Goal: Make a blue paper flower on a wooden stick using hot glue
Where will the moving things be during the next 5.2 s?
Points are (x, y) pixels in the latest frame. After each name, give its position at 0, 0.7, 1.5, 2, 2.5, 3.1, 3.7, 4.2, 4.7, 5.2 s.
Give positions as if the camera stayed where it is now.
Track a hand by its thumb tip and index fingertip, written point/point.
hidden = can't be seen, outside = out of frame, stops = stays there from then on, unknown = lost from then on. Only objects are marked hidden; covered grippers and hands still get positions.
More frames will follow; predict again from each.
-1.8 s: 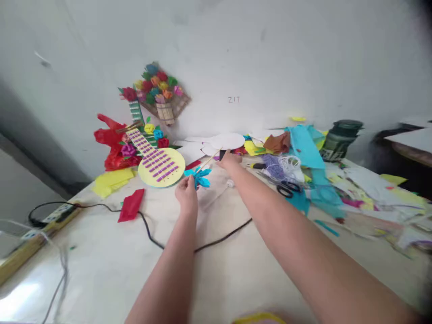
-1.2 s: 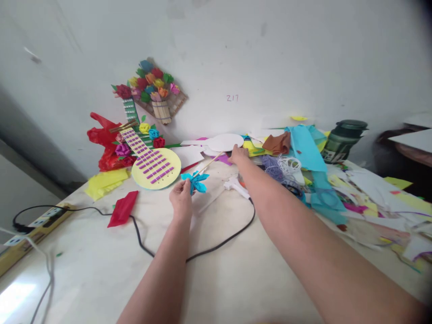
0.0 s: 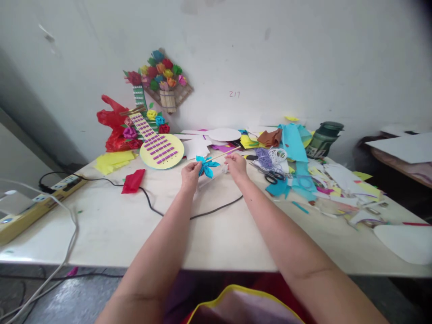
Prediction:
blue paper flower: (206, 166) (211, 174) (208, 176) (208, 176) (209, 176) (208, 175) (207, 171) (204, 167) (205, 167) (211, 168)
thin wooden stick: (225, 153) (217, 170) hidden hidden (213, 171) (213, 170) (215, 167) (218, 167) (217, 165) (222, 163)
left hand: (204, 160)/(202, 166) (212, 169)/(210, 172) (208, 167)/(208, 172) (207, 167)/(206, 171) (210, 173)/(209, 171) (210, 170)/(206, 172) (207, 167)/(205, 169) (203, 163)/(200, 166) (204, 162)/(202, 162) (210, 165)/(207, 166)
right hand: (227, 160)/(224, 158) (214, 170)/(211, 168) (212, 170)/(211, 173) (212, 170)/(212, 174) (212, 171)/(212, 173) (215, 170)/(211, 169) (216, 169)/(214, 168) (221, 166)/(221, 168) (214, 166)/(220, 173) (219, 165)/(220, 168)

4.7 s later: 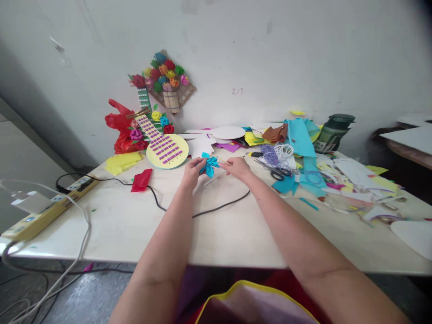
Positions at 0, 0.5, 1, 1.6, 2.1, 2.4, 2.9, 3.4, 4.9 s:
blue paper flower: (209, 165) (215, 166) (214, 172) (215, 169) (216, 168) (216, 173) stops
left hand: (208, 160)/(207, 160) (214, 162)/(211, 164) (211, 161)/(208, 155) (214, 163)/(212, 162) (212, 164)/(208, 158) (216, 163)/(211, 160) (217, 165)/(212, 158) (217, 169)/(219, 165) (220, 167)/(217, 171)
right hand: (218, 164)/(225, 170) (223, 162)/(225, 165) (222, 163)/(221, 162) (221, 160)/(223, 157) (224, 165)/(222, 164) (221, 168)/(218, 164) (221, 164)/(223, 165) (223, 165)/(225, 166) (219, 161)/(220, 164)

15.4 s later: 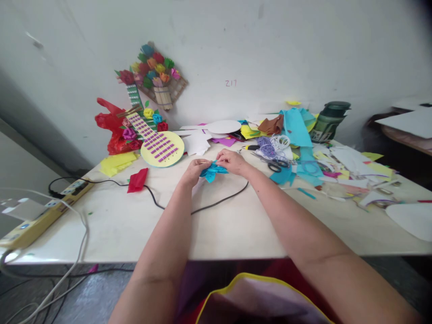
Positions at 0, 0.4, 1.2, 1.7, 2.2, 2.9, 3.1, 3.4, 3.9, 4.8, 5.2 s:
left hand: (214, 163)/(210, 168) (214, 161)/(210, 169) (214, 161)/(209, 169) (215, 162)/(210, 167) (216, 161)/(212, 167) (211, 164)/(210, 159) (211, 164)/(208, 158) (211, 163)/(206, 161) (215, 162)/(207, 161) (210, 162)/(210, 165) (216, 164)/(211, 168)

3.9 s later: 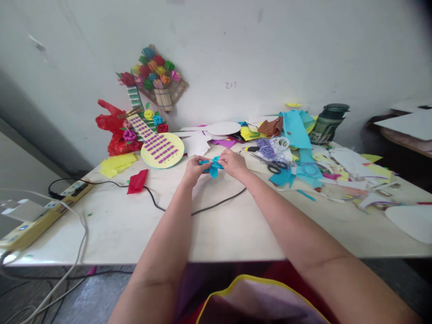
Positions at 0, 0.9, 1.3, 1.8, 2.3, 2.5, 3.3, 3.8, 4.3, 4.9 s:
left hand: (215, 163)/(207, 162) (210, 163)/(210, 167) (216, 165)/(211, 169) (215, 166)/(211, 170) (215, 166)/(211, 170) (214, 166)/(210, 171) (206, 163)/(206, 160) (201, 159)/(206, 158) (209, 166)/(211, 160) (205, 159)/(208, 162)

